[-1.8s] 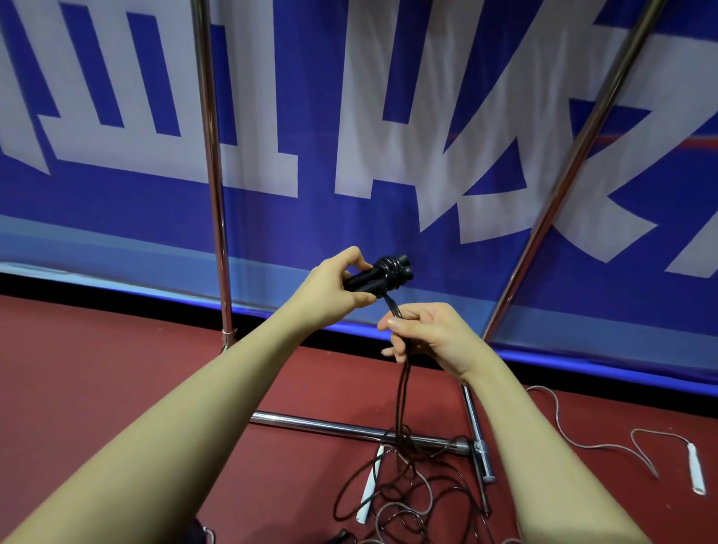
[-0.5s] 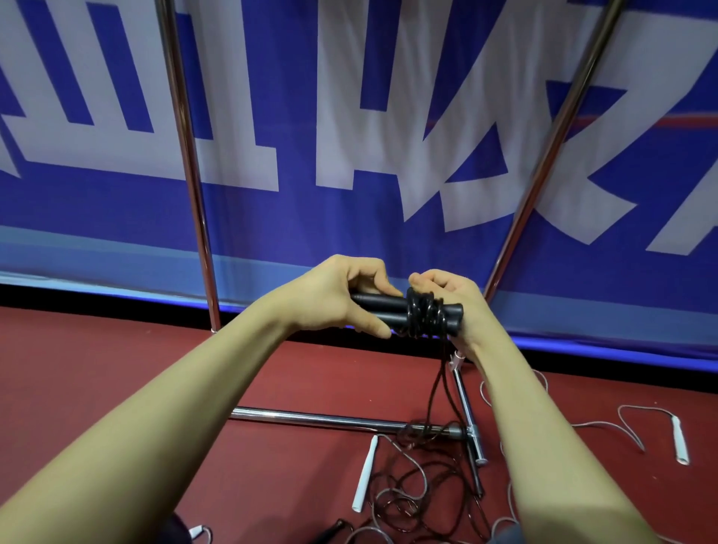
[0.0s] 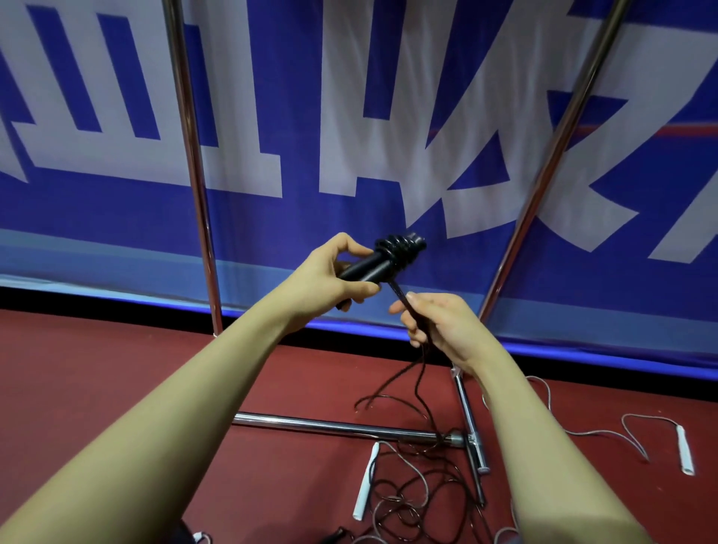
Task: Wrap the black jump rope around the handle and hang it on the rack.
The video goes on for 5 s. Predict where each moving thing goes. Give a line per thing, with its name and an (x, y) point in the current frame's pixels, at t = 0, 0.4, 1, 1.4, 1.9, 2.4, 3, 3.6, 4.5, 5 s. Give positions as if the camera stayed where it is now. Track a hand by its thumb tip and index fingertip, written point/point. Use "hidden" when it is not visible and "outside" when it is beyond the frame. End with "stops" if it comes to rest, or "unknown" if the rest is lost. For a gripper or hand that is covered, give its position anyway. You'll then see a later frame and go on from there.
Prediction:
black jump rope: (387, 259) (375, 271) (400, 337) (411, 333) (395, 251) (370, 285) (376, 334) (406, 336) (369, 271) (367, 299)
left hand: (372, 289)/(364, 264) (360, 297)/(359, 275) (365, 341)/(380, 325) (377, 346)/(380, 318) (389, 285)/(374, 261) (354, 298)/(355, 285) (350, 334)/(368, 321) (367, 342)/(380, 323) (354, 286)/(349, 277) (349, 307)/(355, 294)
right hand: (404, 295)/(389, 313) (374, 312)/(366, 318) (392, 285)/(404, 309) (405, 285)/(414, 295) (407, 286)/(389, 296) (377, 313)/(370, 326) (385, 312)/(393, 329) (400, 296)/(402, 303) (373, 307)/(356, 309) (374, 318)/(361, 321)

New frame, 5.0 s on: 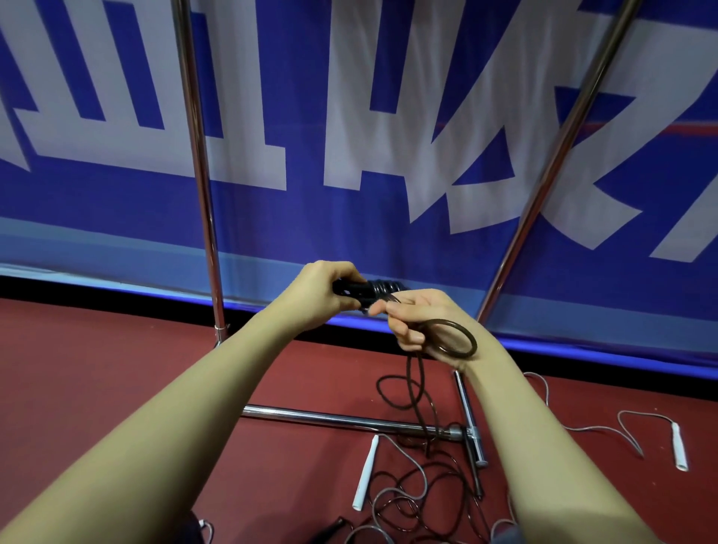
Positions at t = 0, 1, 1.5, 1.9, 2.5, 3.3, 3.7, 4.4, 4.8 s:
black jump rope: (372, 292) (397, 282) (384, 259) (386, 250) (393, 252) (376, 244) (369, 251) (381, 248) (384, 258)
left hand: (354, 300)/(360, 287) (374, 259)/(361, 233) (398, 283)/(367, 219) (381, 269)/(376, 236) (392, 271)/(383, 221) (354, 254)/(374, 214) (361, 262)/(367, 221) (375, 260)/(371, 222) (393, 285)/(384, 239)
right hand: (379, 310)/(366, 313) (419, 262)/(410, 264) (404, 264)/(399, 257) (398, 264)/(395, 260) (400, 263)/(392, 271) (383, 281)/(374, 252) (386, 285)/(375, 261) (399, 269)/(391, 247) (400, 266)/(386, 253)

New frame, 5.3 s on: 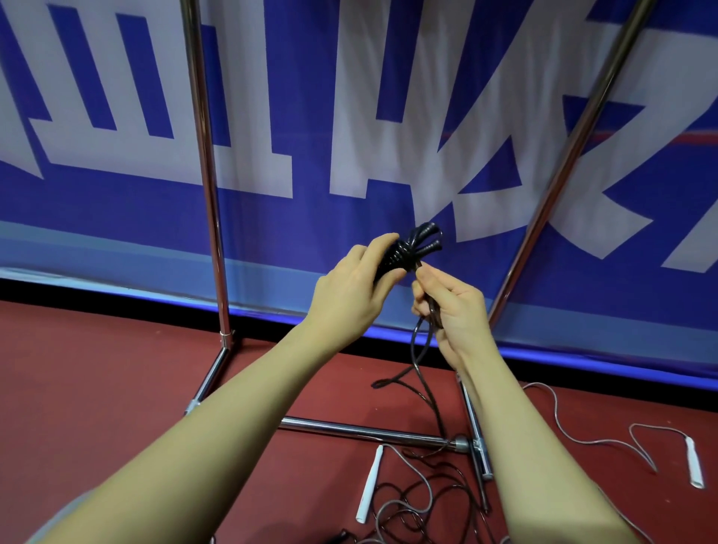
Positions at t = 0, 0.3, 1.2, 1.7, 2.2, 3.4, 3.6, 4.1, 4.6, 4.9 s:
black jump rope: (402, 255) (406, 260) (399, 266) (397, 260) (410, 260) (408, 259) (397, 257) (385, 257) (378, 247) (387, 256)
left hand: (402, 264)/(395, 228) (400, 263)/(397, 231) (417, 293)/(403, 235) (395, 273)/(394, 244) (401, 270)/(405, 232) (395, 273)/(403, 234) (395, 274)/(406, 237) (389, 273)/(391, 242) (378, 252)/(382, 217) (393, 262)/(384, 223)
right hand: (417, 271)/(407, 266) (418, 278)/(410, 270) (417, 279)/(407, 261) (409, 274)/(404, 271) (420, 266)/(418, 276) (412, 275)/(412, 286) (409, 276)/(403, 283) (426, 261)/(410, 273) (410, 273)/(411, 253) (423, 265)/(410, 274)

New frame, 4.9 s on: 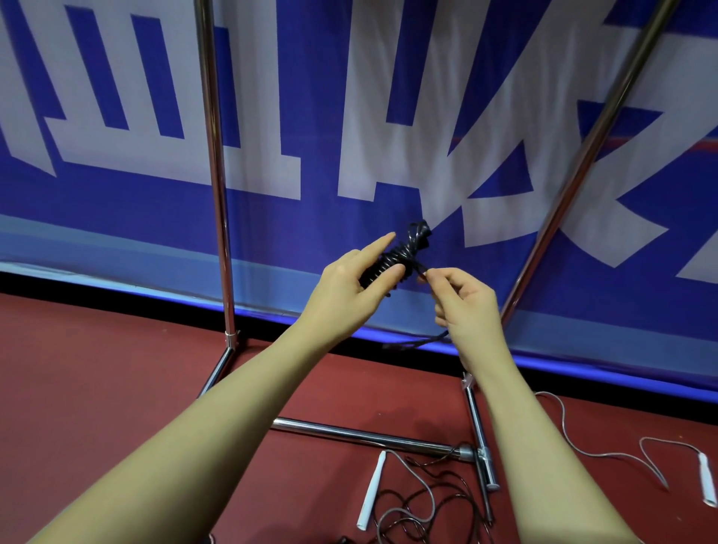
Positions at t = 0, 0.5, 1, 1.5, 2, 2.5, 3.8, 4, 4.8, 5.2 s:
black jump rope: (395, 260) (400, 254) (411, 251) (402, 251) (399, 253) (422, 245) (408, 249) (412, 258) (410, 255) (409, 251)
left hand: (401, 266)/(393, 227) (407, 269)/(397, 233) (401, 258)/(398, 231) (411, 267)/(392, 234) (399, 276)/(391, 223) (413, 261)/(407, 221) (402, 259)/(398, 221) (414, 270)/(409, 234) (413, 283)/(404, 229) (414, 268)/(407, 217)
right hand: (431, 270)/(417, 279) (428, 274)/(415, 262) (432, 264)/(424, 289) (433, 269)/(422, 260) (427, 275)/(420, 260) (440, 267)/(429, 267) (429, 268)/(416, 265) (435, 259)/(419, 282) (433, 269)/(421, 278) (438, 265)/(427, 251)

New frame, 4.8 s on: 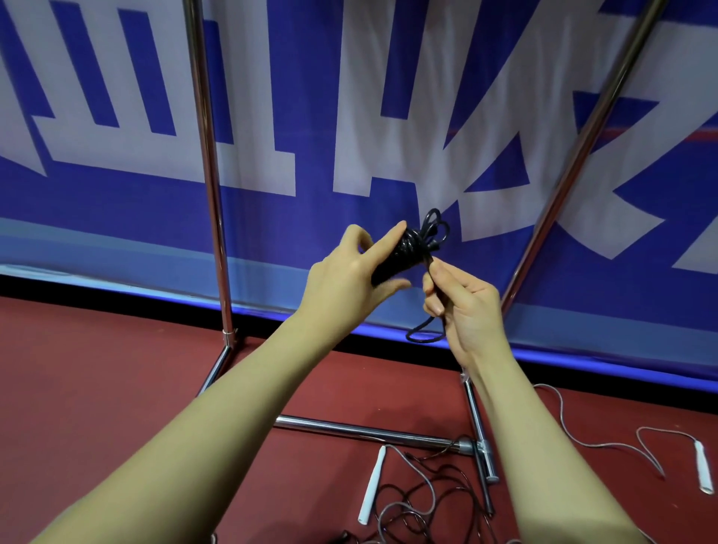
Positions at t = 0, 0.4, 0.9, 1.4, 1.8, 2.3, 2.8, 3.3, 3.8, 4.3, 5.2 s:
black jump rope: (406, 250) (405, 246) (403, 241) (414, 247) (421, 248) (402, 247) (399, 244) (400, 251) (406, 264) (424, 258) (399, 250)
left hand: (410, 278)/(400, 224) (410, 263)/(402, 212) (403, 259)/(396, 209) (408, 265)/(399, 222) (417, 259)/(418, 216) (397, 258)/(409, 216) (394, 256)/(400, 217) (405, 262)/(401, 214) (417, 277)/(410, 227) (422, 264)/(423, 220) (401, 264)/(405, 235)
right hand: (430, 263)/(418, 273) (434, 260)/(423, 245) (426, 266)/(418, 244) (427, 259)/(421, 284) (437, 265)/(426, 257) (420, 275)/(415, 260) (428, 276)/(416, 264) (428, 277)/(416, 255) (430, 267)/(420, 251) (443, 264)/(436, 262) (440, 256)/(420, 269)

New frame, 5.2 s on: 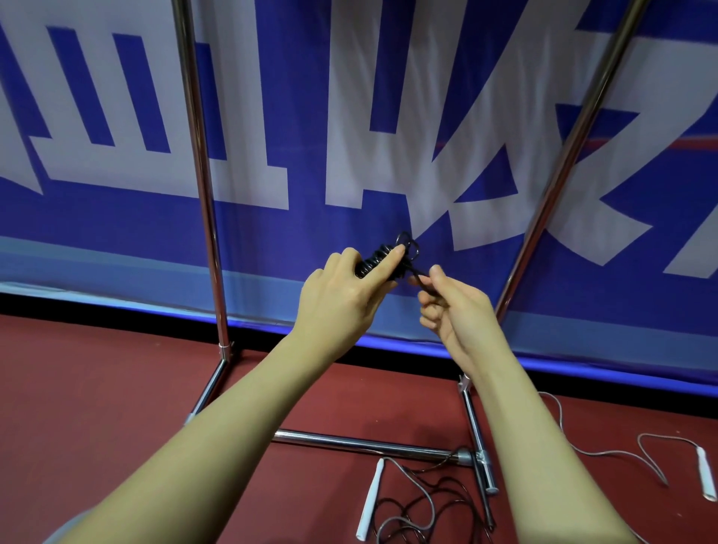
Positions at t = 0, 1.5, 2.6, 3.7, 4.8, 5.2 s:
black jump rope: (388, 262) (396, 257) (394, 263) (405, 261) (398, 261) (392, 253)
left hand: (390, 276)/(393, 247) (394, 265)/(395, 224) (402, 276)/(393, 230) (407, 275)/(410, 228) (398, 277)/(403, 244) (392, 263)/(391, 233)
right hand: (428, 267)/(409, 280) (423, 270)/(427, 266) (419, 267)/(422, 266) (433, 254)/(440, 246) (415, 266)/(415, 257) (403, 271)/(408, 241)

